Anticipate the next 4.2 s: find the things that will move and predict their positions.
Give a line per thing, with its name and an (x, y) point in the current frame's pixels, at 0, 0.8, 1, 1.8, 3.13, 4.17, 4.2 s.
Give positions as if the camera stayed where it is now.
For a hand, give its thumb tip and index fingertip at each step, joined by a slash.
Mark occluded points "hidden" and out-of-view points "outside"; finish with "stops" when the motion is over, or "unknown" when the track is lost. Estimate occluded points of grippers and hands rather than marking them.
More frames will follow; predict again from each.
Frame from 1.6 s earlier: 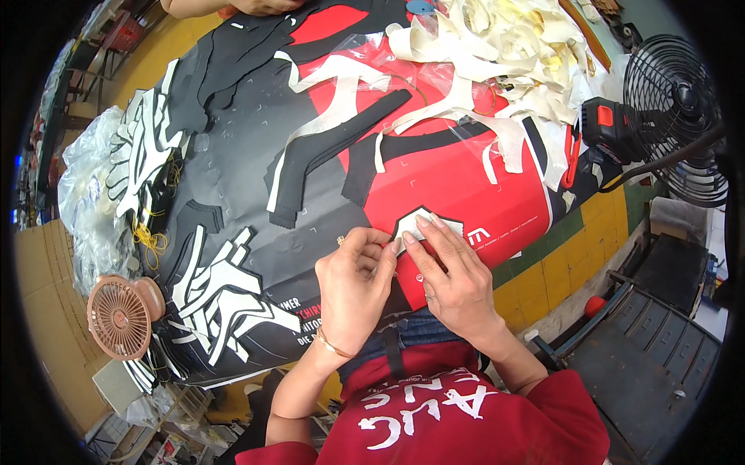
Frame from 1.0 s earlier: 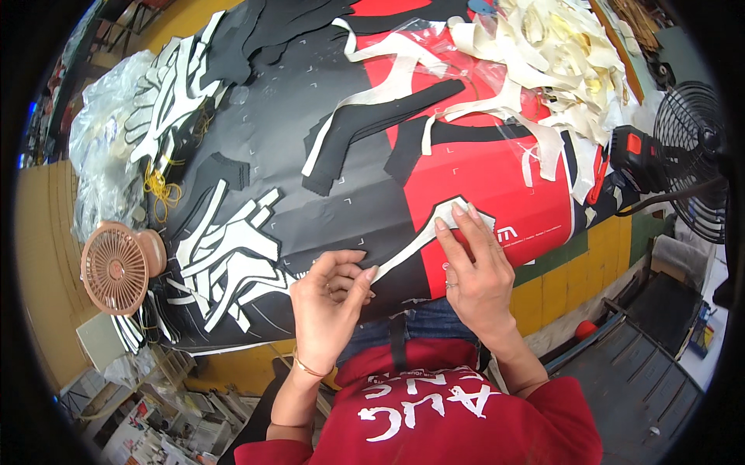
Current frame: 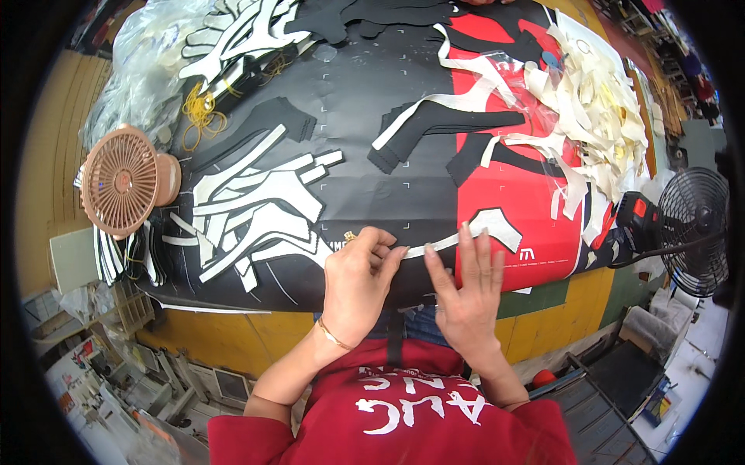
white Y-shaped strip: (451, 241) (437, 246) (434, 246) (442, 242) stops
black curved fabric piece: (448, 236) (436, 242) (433, 242) (442, 238) stops
left hand: (402, 248)/(389, 242) (371, 257)/(366, 253) (377, 269)/(377, 247) (366, 270)/(351, 242) (372, 269)/(371, 256) (363, 271)/(368, 253) (363, 270)/(368, 253)
right hand: (448, 277)/(427, 246) (434, 280)/(418, 246) (432, 279)/(417, 246) (440, 247)/(460, 217) (394, 259)/(395, 250) stops

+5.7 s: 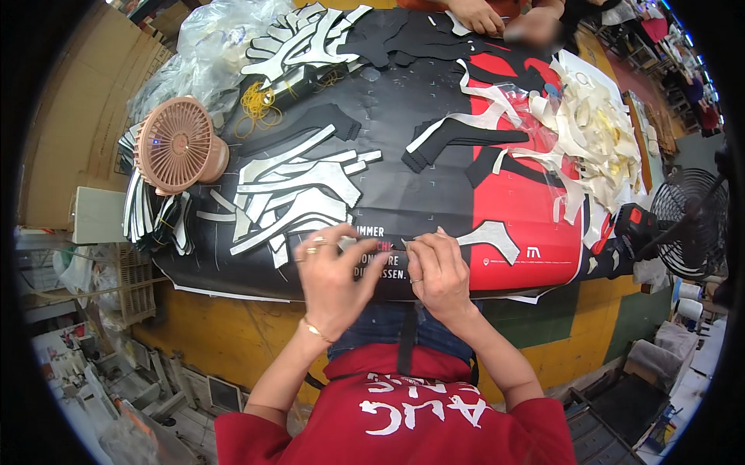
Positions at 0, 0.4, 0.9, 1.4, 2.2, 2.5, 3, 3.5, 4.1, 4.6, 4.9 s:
white Y-shaped strip: (459, 241) (459, 240) (459, 242) (464, 246) (462, 246) (462, 246) (462, 246) (462, 248) (448, 239) (316, 225) (316, 225)
black curved fabric piece: (459, 237) (459, 237) (459, 239) (467, 242) (465, 242) (465, 242) (465, 242) (464, 244) (449, 234) (318, 220) (318, 220)
left hand: (377, 257)/(369, 246) (374, 244)/(370, 242) (409, 248)/(394, 250) (399, 250)/(393, 245) (388, 249)/(379, 240) (390, 248)/(382, 246) (388, 240)/(379, 239) (385, 241)/(377, 239) (390, 251)/(391, 229) (237, 218)/(226, 202) (308, 209)/(295, 184)
right hand: (411, 253)/(411, 243) (410, 253)/(413, 244) (413, 255)/(415, 242) (418, 270)/(422, 243) (415, 275)/(419, 245) unknown

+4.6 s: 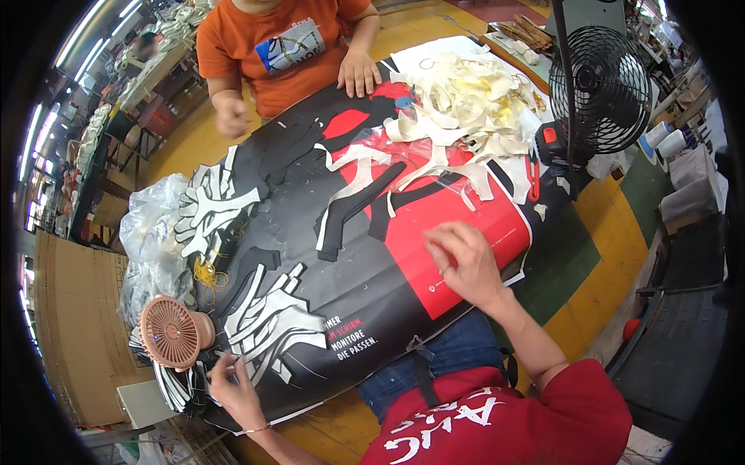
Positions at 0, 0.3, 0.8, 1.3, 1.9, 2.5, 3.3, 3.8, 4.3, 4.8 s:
black curved fabric piece: (243, 270) (243, 270) (241, 268) (210, 273) (406, 271) (394, 277) stops
white Y-shaped strip: hidden hidden hidden hidden (473, 179) (425, 296) (402, 275) stops
left hand: (243, 361)/(230, 354) (282, 331)/(263, 319) (255, 264)/(241, 259) (195, 277)/(188, 271) (426, 296)/(416, 266) (417, 309)/(416, 294) (396, 280)/(393, 274) (397, 287)/(398, 276) stops
right hand: (431, 249)/(429, 236) (365, 204)/(365, 186) (359, 211)/(360, 194) (361, 217)/(360, 195) (477, 175)/(484, 168) (440, 287)/(430, 253) (421, 271)/(433, 259) (423, 270)/(439, 255) (424, 269)/(439, 252) (442, 277)/(450, 252)

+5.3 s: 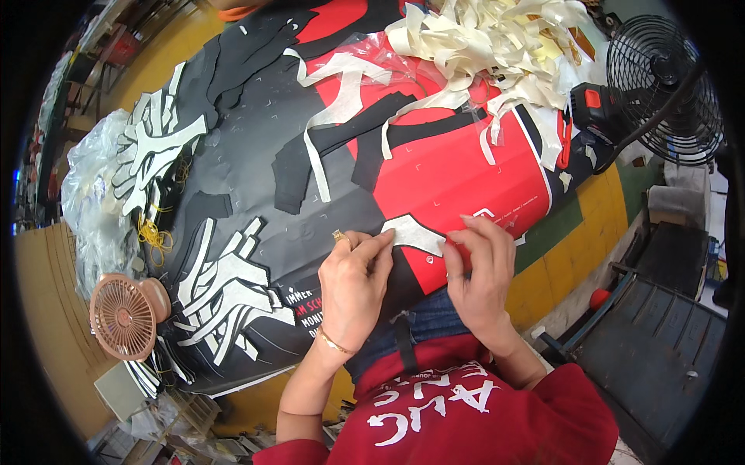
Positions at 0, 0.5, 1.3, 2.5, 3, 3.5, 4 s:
white Y-shaped strip: (392, 232) (397, 239) (395, 242) (388, 256) (386, 258) (388, 257) (394, 238)
left hand: (386, 247)/(388, 232) (369, 261)/(365, 255) (372, 260)/(364, 256) (336, 293)/(332, 297) (332, 289)/(329, 297) (327, 299)/(315, 284) (391, 302)/(344, 268)
right hand: (432, 253)/(450, 226) (411, 288)/(409, 232) (384, 304)/(383, 253) (392, 298)/(388, 249) unknown

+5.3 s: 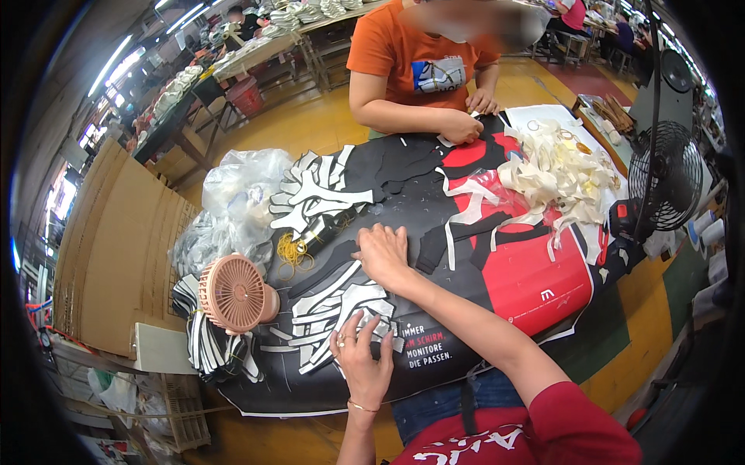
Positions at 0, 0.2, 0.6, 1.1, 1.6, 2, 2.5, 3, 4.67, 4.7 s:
black curved fabric piece: (339, 255) (339, 255) (333, 253) (332, 257) (331, 252) (422, 302) (481, 311) stops
white Y-shaped strip: (463, 216) (463, 216) (463, 216) (463, 216) (463, 216) (463, 216) (463, 216) (463, 216) (487, 333) (488, 329)
left hand: (387, 336)/(376, 320) (394, 339)/(382, 322) (387, 334)/(374, 318) (340, 270)/(321, 248) (297, 263)/(297, 250) (401, 332)/(401, 300) (443, 320)/(438, 299) (471, 347)/(462, 320) (477, 345)/(472, 336) (477, 340)/(472, 332)
right hand: (355, 255)/(364, 244) (355, 255)/(363, 245) (354, 254)/(358, 241) (348, 253)/(343, 244) (333, 260)/(335, 244) (434, 325)/(418, 285) (510, 268)/(514, 260) (508, 243)/(505, 231) (508, 334)/(507, 312) (509, 328)/(511, 310)

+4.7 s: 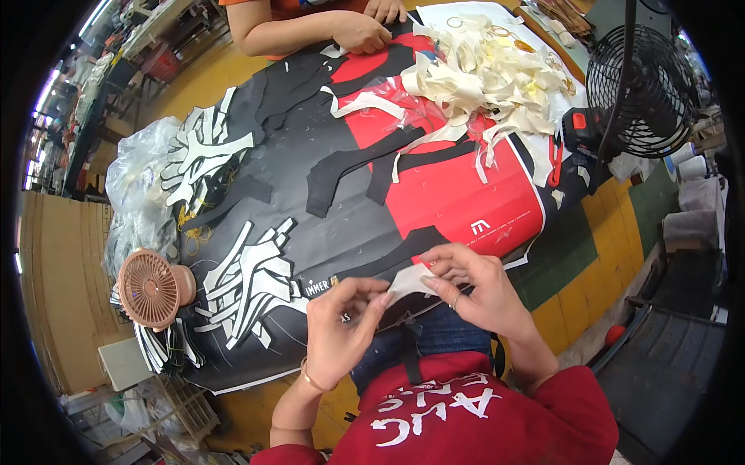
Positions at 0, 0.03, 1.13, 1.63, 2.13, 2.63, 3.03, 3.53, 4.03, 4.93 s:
white Y-shaped strip: (396, 291) (397, 284) (412, 245) (415, 242) (417, 243) (408, 241) (400, 257) (401, 256) (404, 254) (394, 263)
left hand: (391, 301)/(385, 289) (391, 294)/(385, 284) (401, 256)/(398, 249) (400, 259)/(407, 244) (400, 259)/(407, 244) (400, 260)/(405, 240) (367, 275)/(362, 260) (367, 273)/(361, 261) (362, 287)/(354, 269) (345, 288)/(335, 276)
right hand: (428, 285)/(425, 257) (431, 276)/(431, 253) (438, 245)/(454, 222) (446, 249)/(461, 222) (458, 259)/(473, 226) (406, 301)/(411, 246) (408, 302)/(409, 249) (409, 299)/(410, 249) (380, 325)/(380, 272) (386, 322)/(383, 273)

